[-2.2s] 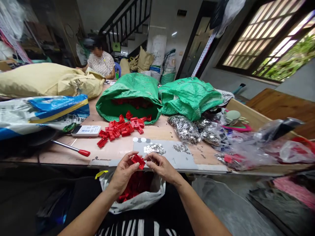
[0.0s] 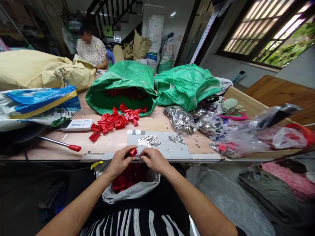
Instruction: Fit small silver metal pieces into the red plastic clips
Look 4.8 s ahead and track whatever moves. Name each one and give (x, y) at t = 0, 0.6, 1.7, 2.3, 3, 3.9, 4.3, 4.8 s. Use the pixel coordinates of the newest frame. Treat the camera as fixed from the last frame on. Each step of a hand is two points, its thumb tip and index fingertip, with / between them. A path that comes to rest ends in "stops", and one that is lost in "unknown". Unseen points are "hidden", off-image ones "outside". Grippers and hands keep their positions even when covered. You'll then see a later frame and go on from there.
small yellow-handled metal tool: (141, 157) hidden (141, 156) (147, 156) (145, 154) (144, 157) (142, 158) (151, 150)
left hand: (134, 157)/(137, 147) (135, 157)/(138, 147) (135, 157)/(137, 148) (137, 160)/(137, 149) (137, 159)/(135, 151) (135, 157)/(137, 148) (136, 155)/(136, 142) (135, 152)/(132, 143)
right hand: (143, 157)/(140, 158) (141, 157)/(137, 156) (143, 156)/(140, 156) (139, 158)/(143, 156) (139, 156)/(143, 153) (140, 160)/(137, 154) (140, 160)/(136, 159) (149, 151)/(147, 148)

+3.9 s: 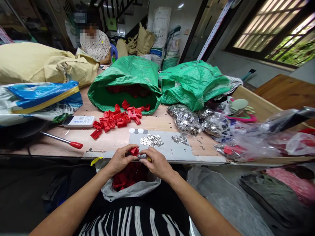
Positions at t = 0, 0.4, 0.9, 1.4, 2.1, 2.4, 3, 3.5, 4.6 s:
red plastic clip: (134, 151) (135, 152) (133, 150) (135, 154) (135, 155) (135, 156) (135, 158) stops
small yellow-handled metal tool: (147, 157) (144, 158) (154, 150) (193, 145) (176, 148) (153, 152) (148, 157) (148, 159) (148, 160)
small silver metal spring: hidden hidden hidden hidden (169, 149) (144, 151) (139, 154) (139, 153) hidden
left hand: (137, 157)/(139, 147) (138, 155)/(138, 141) (137, 152)/(134, 142) (139, 157)/(135, 146) (139, 159)/(136, 148) (138, 160)/(136, 149) (138, 161)/(137, 150) (139, 162)/(138, 152) (138, 163)/(136, 155)
right hand: (142, 159)/(139, 154) (142, 160)/(138, 158) (152, 151)/(149, 148) (191, 147)/(189, 144) (170, 147)/(169, 146) (147, 152)/(146, 152) (144, 158)/(139, 155) (146, 159)/(142, 159) (143, 158)/(143, 161)

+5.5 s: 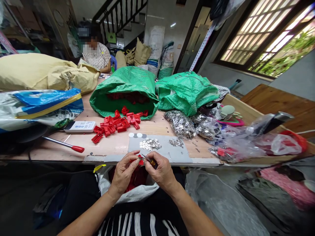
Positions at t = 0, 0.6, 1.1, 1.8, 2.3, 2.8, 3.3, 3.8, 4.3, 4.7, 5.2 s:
red plastic clip: (140, 161) (136, 159) (136, 162) (136, 162) (138, 164) (132, 155) (132, 155) (132, 155) (129, 151) (132, 156) (133, 157)
small yellow-handled metal tool: (150, 161) (150, 160) (148, 162) (150, 157) (150, 159) (153, 153) (153, 153) (141, 161) (150, 154) (147, 157) (149, 158)
left hand: (138, 160)/(141, 161) (139, 163)/(138, 152) (138, 165)/(138, 155) (138, 166)/(137, 157) (140, 168)/(139, 159) (133, 159)/(134, 152) (133, 159)/(136, 151) (133, 160)/(136, 153) (132, 152)/(128, 145) (130, 153)/(131, 151) (137, 161)/(131, 148)
right hand: (146, 161)/(146, 162) (147, 159)/(148, 162) (145, 161)/(145, 164) (144, 159)/(146, 161) (142, 163)/(146, 162) (150, 152)/(149, 154) (150, 154)/(149, 153) (142, 162)/(140, 162) (143, 155)/(143, 154) (140, 158)/(138, 152) (142, 157)/(141, 160)

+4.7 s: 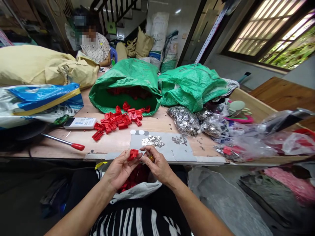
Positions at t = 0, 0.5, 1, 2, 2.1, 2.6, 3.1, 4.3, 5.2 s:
red plastic clip: (134, 155) (135, 157) (136, 162) (135, 174) (135, 175) (131, 165) (129, 159) (133, 159) (135, 160)
small yellow-handled metal tool: (150, 157) (152, 158) (152, 160) (150, 170) (150, 171) (154, 155) (153, 150) (148, 155) (150, 158)
small flat silver metal piece: hidden hidden hidden (149, 155) (149, 155) hidden hidden (140, 159) (141, 159)
left hand: (131, 151)/(133, 150) (139, 161)/(133, 147) (140, 166)/(142, 158) (139, 178)/(138, 170) (139, 179)/(138, 171) (135, 170)/(131, 161) (134, 163)/(130, 154) (138, 163)/(135, 155) (139, 164)/(137, 151)
right hand: (142, 157)/(140, 151) (144, 157)/(144, 160) (143, 163)/(146, 162) (142, 175)/(142, 168) (142, 177)/(142, 169) (149, 158)/(148, 158) (151, 153)/(151, 154) (140, 157)/(142, 157) (142, 157)/(144, 157)

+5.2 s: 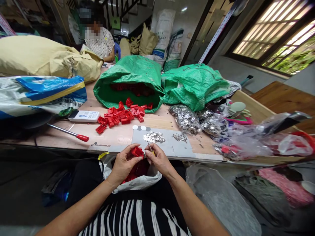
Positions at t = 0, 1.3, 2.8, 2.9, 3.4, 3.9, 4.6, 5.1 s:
small yellow-handled metal tool: (152, 151) (153, 155) (145, 153) (145, 153) (146, 152) (147, 156) hidden hidden
left hand: (141, 157)/(139, 145) (143, 158)/(142, 145) (138, 153)/(142, 146) (138, 152)/(143, 146) (139, 153)/(142, 146) (138, 148)/(135, 151) (134, 153)/(133, 156) (126, 167)/(129, 165)
right hand: (145, 151)/(146, 151) (146, 157)/(149, 156) (147, 154)/(143, 154) (147, 154)/(144, 154) (147, 154)/(144, 152) (146, 157)/(141, 146) (143, 152)/(137, 155) (143, 126)/(142, 121)

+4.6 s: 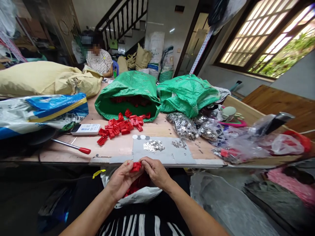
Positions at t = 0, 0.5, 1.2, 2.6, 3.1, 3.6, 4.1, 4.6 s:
red plastic clip: hidden (139, 127) (141, 166) (136, 171) (133, 168) (139, 169) (135, 166) (138, 166)
small yellow-handled metal tool: hidden hidden (152, 157) (191, 150) (173, 159) (169, 168) (175, 156) (153, 166)
small silver metal spring: hidden hidden hidden hidden (165, 157) (159, 166) (168, 154) (144, 163)
left hand: (134, 162)/(133, 165) (128, 179)/(130, 175) (129, 165)/(131, 161) (135, 171)/(136, 162) (132, 170)/(134, 157) (143, 174)/(138, 164) (138, 171)/(134, 161) (141, 170)/(139, 159)
right hand: (143, 161)/(137, 165) (142, 135)/(141, 130) (147, 164)/(146, 162) (188, 150)/(187, 149) (168, 157)/(167, 158) (163, 166)/(161, 166) (170, 155)/(169, 155) (147, 167)/(145, 167)

